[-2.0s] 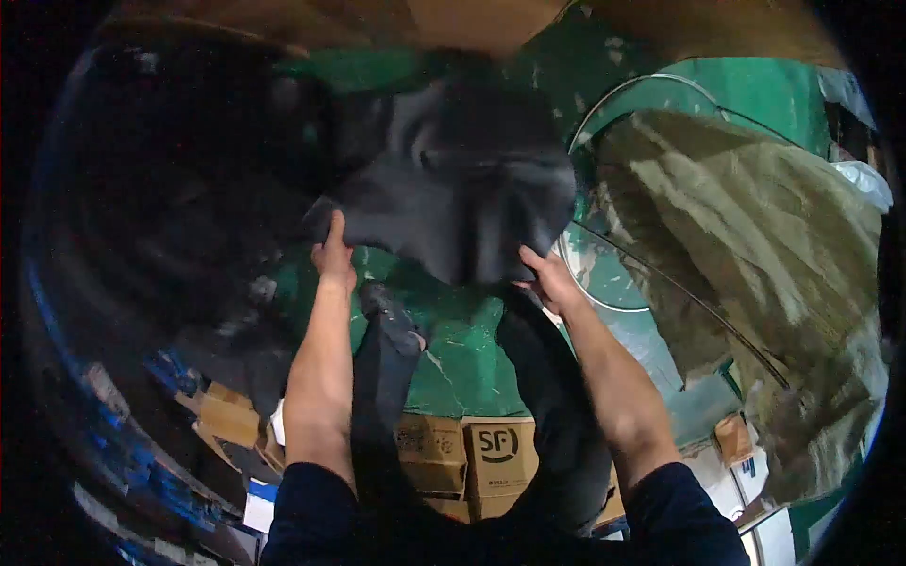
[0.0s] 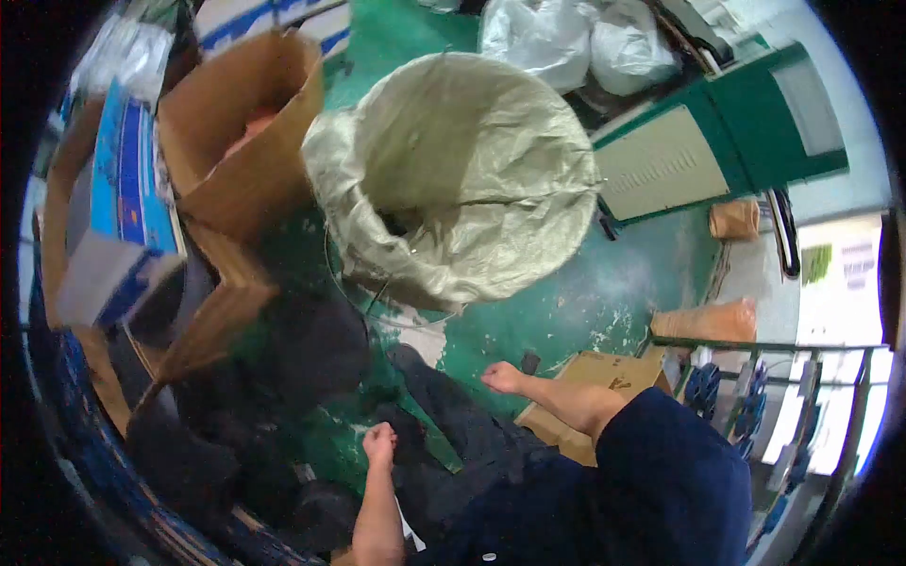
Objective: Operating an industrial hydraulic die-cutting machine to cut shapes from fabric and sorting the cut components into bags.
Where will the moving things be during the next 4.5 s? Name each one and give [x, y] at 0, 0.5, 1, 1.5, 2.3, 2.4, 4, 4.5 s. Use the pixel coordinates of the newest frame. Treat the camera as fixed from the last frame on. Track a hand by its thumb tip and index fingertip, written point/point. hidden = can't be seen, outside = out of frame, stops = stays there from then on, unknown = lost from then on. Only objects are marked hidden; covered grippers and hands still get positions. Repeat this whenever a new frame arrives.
left hand: [389, 419]/[391, 423] [405, 421]/[403, 429] [533, 319]/[529, 326] [601, 250]/[592, 249] [755, 225]/[749, 226] [763, 222]/[758, 224] [784, 217]/[779, 219] [801, 172]/[797, 167]
right hand: [486, 380]/[493, 383] [557, 449]/[556, 454] [633, 370]/[629, 373] [663, 366]/[661, 365] [711, 311]/[710, 312] [728, 301]/[728, 300] [731, 279]/[731, 281] [754, 252]/[751, 251]

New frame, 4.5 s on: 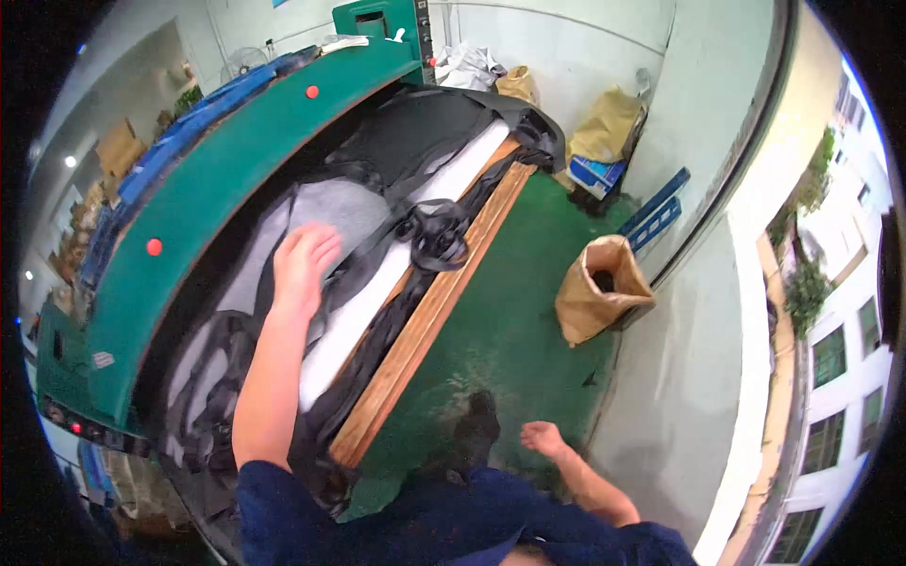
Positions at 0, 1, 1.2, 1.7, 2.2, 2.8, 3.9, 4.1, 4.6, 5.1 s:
left hand: [318, 229]/[321, 224] [479, 152]/[469, 146] [456, 148]/[446, 150] [463, 148]/[450, 165] [475, 146]/[466, 163] [465, 136]/[461, 146] [440, 137]/[438, 135] [439, 135]/[442, 133] [456, 130]/[462, 130] [453, 132]/[460, 131]
right hand: [526, 432]/[524, 429] [534, 130]/[527, 121] [502, 121]/[493, 111] [514, 115]/[504, 107] [488, 121]/[470, 115] [487, 118]/[471, 115] [460, 126]/[434, 123] [463, 129]/[431, 122] [466, 123]/[440, 124] [456, 122]/[440, 123]

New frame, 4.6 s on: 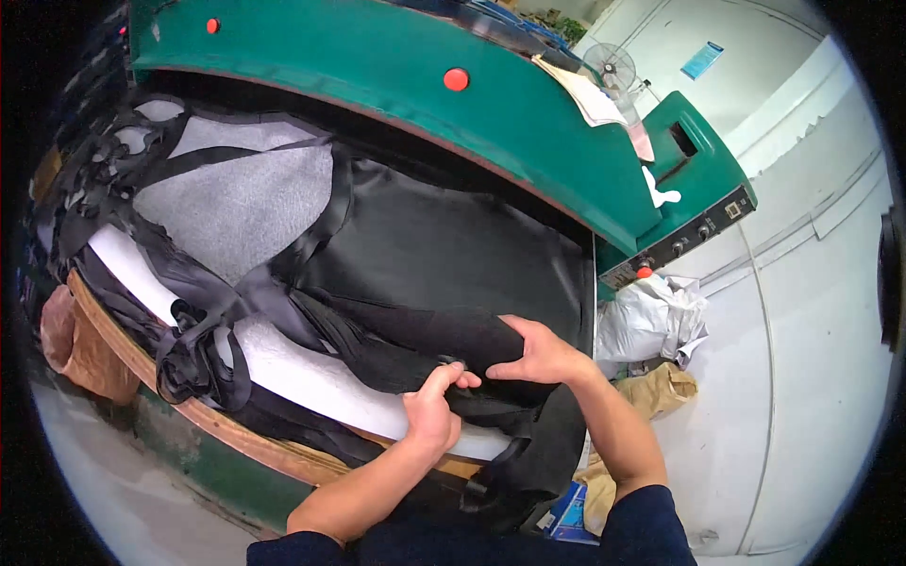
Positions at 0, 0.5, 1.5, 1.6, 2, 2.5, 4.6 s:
left hand: [454, 366]/[457, 376] [446, 360]/[451, 373] [425, 383]/[426, 367] [433, 382]/[425, 362] [468, 313]/[474, 321] [469, 324]/[471, 333] unknown
right hand: [492, 376]/[487, 327] [492, 358]/[488, 327] [479, 374]/[478, 333] [486, 363]/[487, 333] [497, 369]/[505, 332] [574, 343]/[539, 337] unknown

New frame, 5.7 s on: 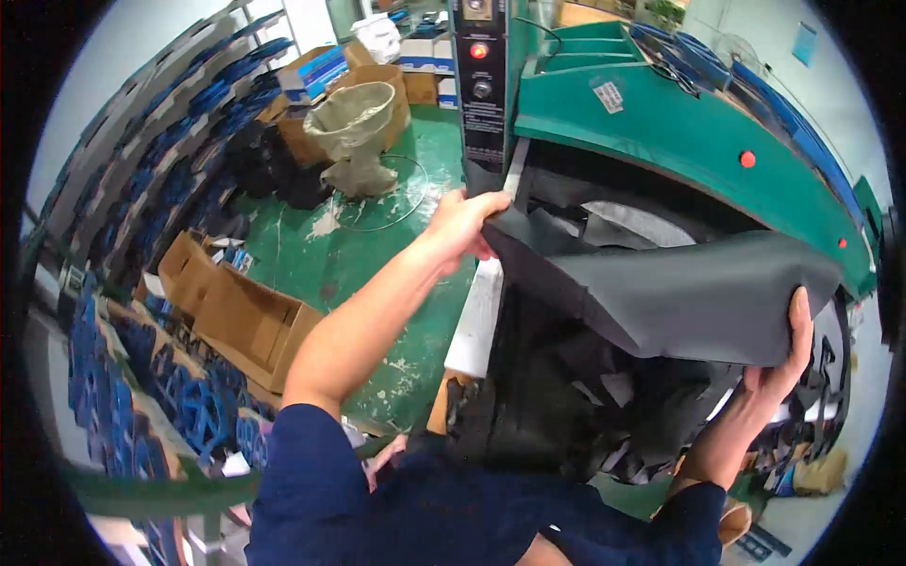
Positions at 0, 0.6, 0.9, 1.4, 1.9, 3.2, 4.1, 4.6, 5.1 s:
stack of black cut fabric panels: [679, 294] [637, 320] [635, 321] [604, 305] [666, 226] [270, 188] [286, 155] [310, 187] [312, 186]
left hand: [511, 198]/[506, 205] [494, 86]/[500, 105] [485, 104]/[504, 122] [480, 297]/[479, 316] [371, 176]/[378, 184] [242, 201]/[239, 206] [268, 162]/[266, 164] [278, 197]/[277, 198] [281, 197]/[280, 201]
right hand: [801, 296]/[790, 265] [781, 324]/[776, 302] [776, 329]/[770, 306] [772, 343]/[791, 322] [855, 262]/[849, 236] [305, 159]/[305, 165] [305, 156]/[305, 161] [316, 204]/[318, 210] [316, 207]/[317, 210]

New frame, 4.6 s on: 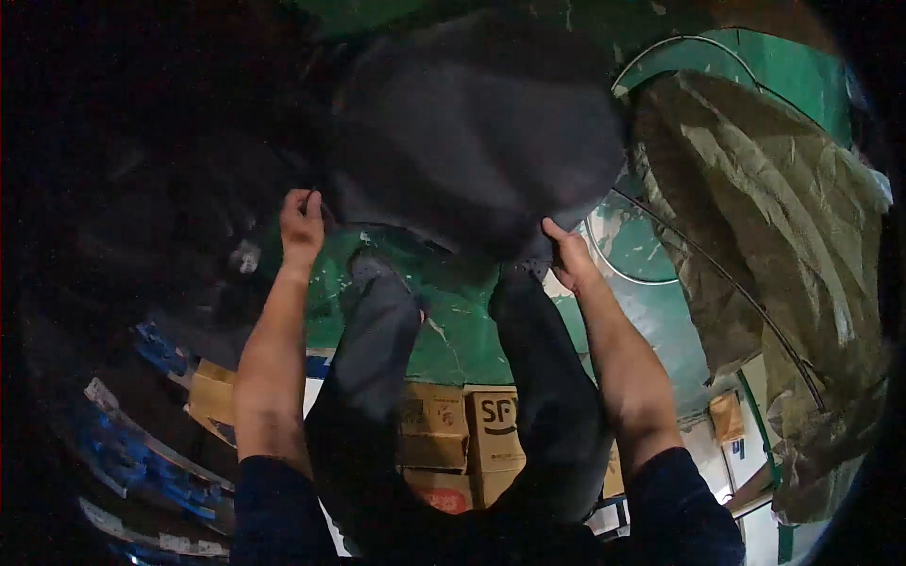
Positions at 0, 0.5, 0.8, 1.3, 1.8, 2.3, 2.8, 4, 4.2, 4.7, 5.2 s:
stack of black cut fabric panels: [474, 141] [480, 129] [449, 123] [449, 123] [449, 123] hidden hidden hidden hidden hidden hidden
left hand: [303, 192]/[296, 192] [313, 183]/[307, 187] [333, 290]/[316, 272] [405, 423]/[399, 416] [504, 462]/[494, 462] [711, 451]/[703, 457] [775, 520]/[775, 514] [797, 505]/[797, 499] [799, 504]/[798, 500] [784, 498]/[783, 495] [786, 480]/[787, 478]
right hand: [532, 214]/[523, 209] [537, 228]/[534, 228] [551, 299]/[547, 303] [559, 465]/[560, 463] [551, 464]/[545, 461] [623, 460]/[619, 458] [693, 485]/[693, 479] [668, 455]/[666, 451] [676, 464]/[672, 463] [668, 452]/[668, 450] [685, 457]/[685, 455]

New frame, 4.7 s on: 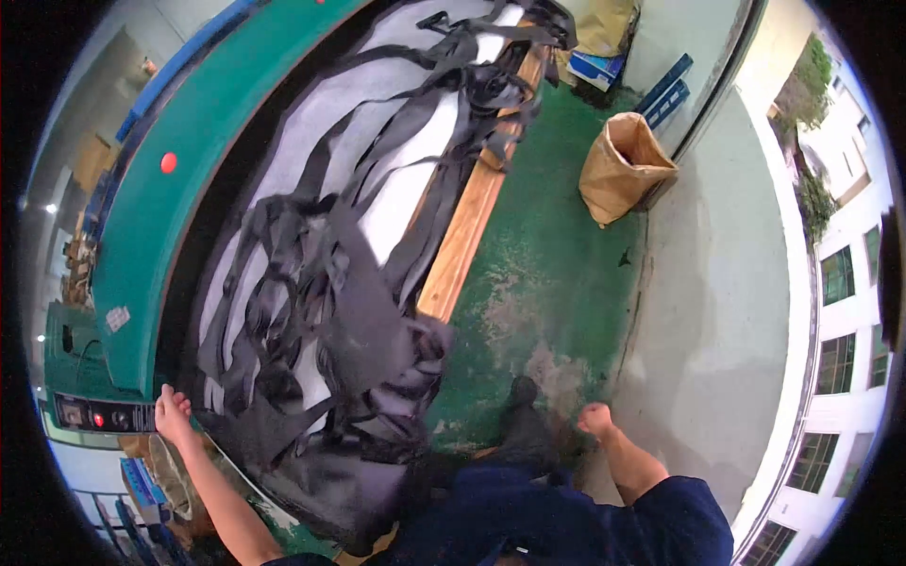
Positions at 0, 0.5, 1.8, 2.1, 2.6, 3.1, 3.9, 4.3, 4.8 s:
long blue ladder-shaped cutting die: [665, 105] [665, 105] [663, 117] [662, 125] [633, 99] [612, 9] outside [393, 20] [388, 32]
left hand: [165, 380]/[173, 385] [232, 215]/[235, 219] [437, 165]/[430, 174] [510, 213]/[505, 225] [563, 212]/[557, 215] [607, 121]/[598, 116] [447, 15]/[443, 3] [387, 42]/[381, 39] [381, 52]/[375, 50]
right hand: [585, 413]/[582, 413] [648, 331]/[645, 330] [674, 117]/[676, 115] [668, 119]/[668, 115] [639, 93]/[635, 92] [624, 3]/[618, 2] outside outside [416, 1]/[424, 4]

